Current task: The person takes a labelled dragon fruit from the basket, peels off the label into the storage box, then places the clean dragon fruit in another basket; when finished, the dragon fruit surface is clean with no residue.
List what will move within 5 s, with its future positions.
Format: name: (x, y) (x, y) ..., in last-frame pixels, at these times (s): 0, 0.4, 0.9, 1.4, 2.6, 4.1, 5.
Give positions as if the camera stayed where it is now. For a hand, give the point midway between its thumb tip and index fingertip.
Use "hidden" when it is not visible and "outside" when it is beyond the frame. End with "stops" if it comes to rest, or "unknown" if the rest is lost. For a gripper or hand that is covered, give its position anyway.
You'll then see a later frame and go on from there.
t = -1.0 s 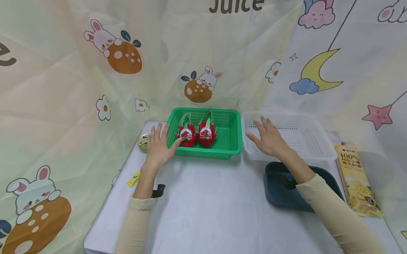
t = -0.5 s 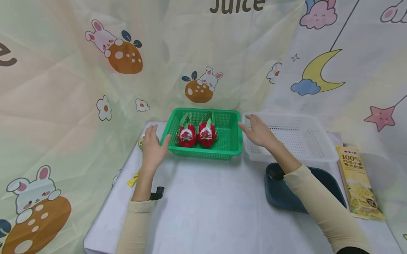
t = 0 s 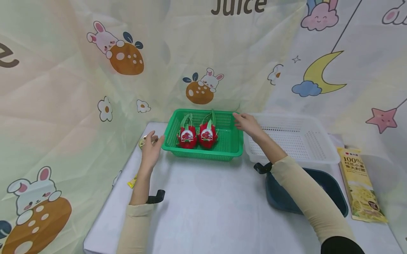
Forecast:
red dragon fruit: (207, 137) (207, 137) (207, 137) (207, 137) (211, 136) (218, 131) (224, 148)
round red and white fruit label: (207, 135) (207, 135) (207, 135) (207, 135) (210, 135) (218, 133) (227, 151)
left hand: (158, 133) (158, 140) stops
right hand: (236, 114) (226, 119) (221, 125) (220, 131) (223, 129) (234, 123) (244, 141)

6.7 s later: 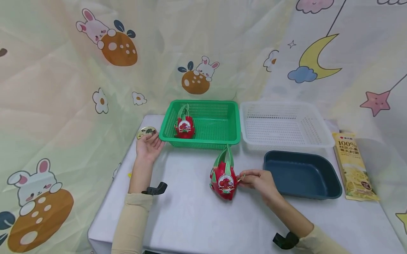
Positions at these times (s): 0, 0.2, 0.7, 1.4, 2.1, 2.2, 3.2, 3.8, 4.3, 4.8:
left hand: (155, 134) (155, 135) (152, 140) (194, 150) (218, 161) (219, 161) (216, 162) stops
right hand: (243, 176) (243, 175) (245, 165) (238, 169) (238, 171) (239, 172) (237, 172) (236, 175) (236, 174) (233, 176)

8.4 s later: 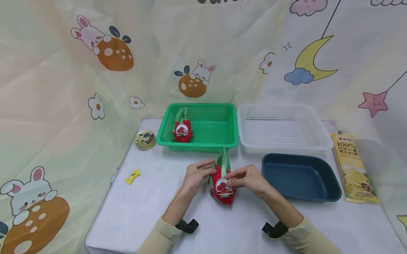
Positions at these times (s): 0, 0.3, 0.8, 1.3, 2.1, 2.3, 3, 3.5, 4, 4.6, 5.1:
round red and white fruit label: (224, 187) (224, 188) (226, 189) (235, 176) (259, 163) (267, 163) (274, 167) (278, 173) (277, 177) stops
right hand: (228, 182) (228, 182) (230, 182) (241, 169) (268, 158) (275, 155) (284, 153) (285, 159) (284, 163) (284, 163) (272, 157)

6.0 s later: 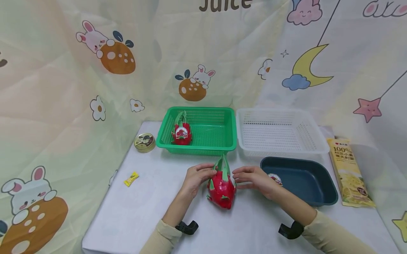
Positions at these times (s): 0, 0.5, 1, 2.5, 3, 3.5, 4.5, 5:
red dragon fruit: (222, 189) (221, 188) (221, 188) (240, 192) (260, 171) (269, 149) (256, 132) (251, 135)
left hand: (216, 168) (214, 168) (213, 169) (212, 163) (223, 164) (233, 162) (241, 153) (241, 147)
right hand: (236, 176) (235, 182) (236, 182) (252, 180) (273, 162) (288, 141) (276, 124) (271, 127)

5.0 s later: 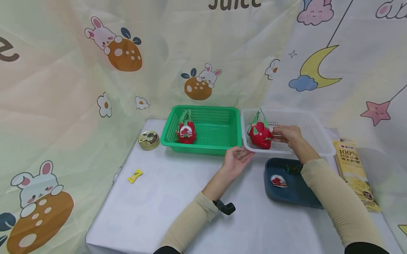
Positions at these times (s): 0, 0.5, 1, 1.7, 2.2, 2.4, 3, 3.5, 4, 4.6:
left hand: (246, 148) (248, 149) (248, 150) (245, 153) (220, 147) (208, 145) (175, 147) (160, 149) (159, 146) (159, 145)
right hand: (277, 128) (274, 131) (279, 126) (260, 113) (235, 111) (225, 113) (205, 124) (197, 127) (197, 128) (200, 127)

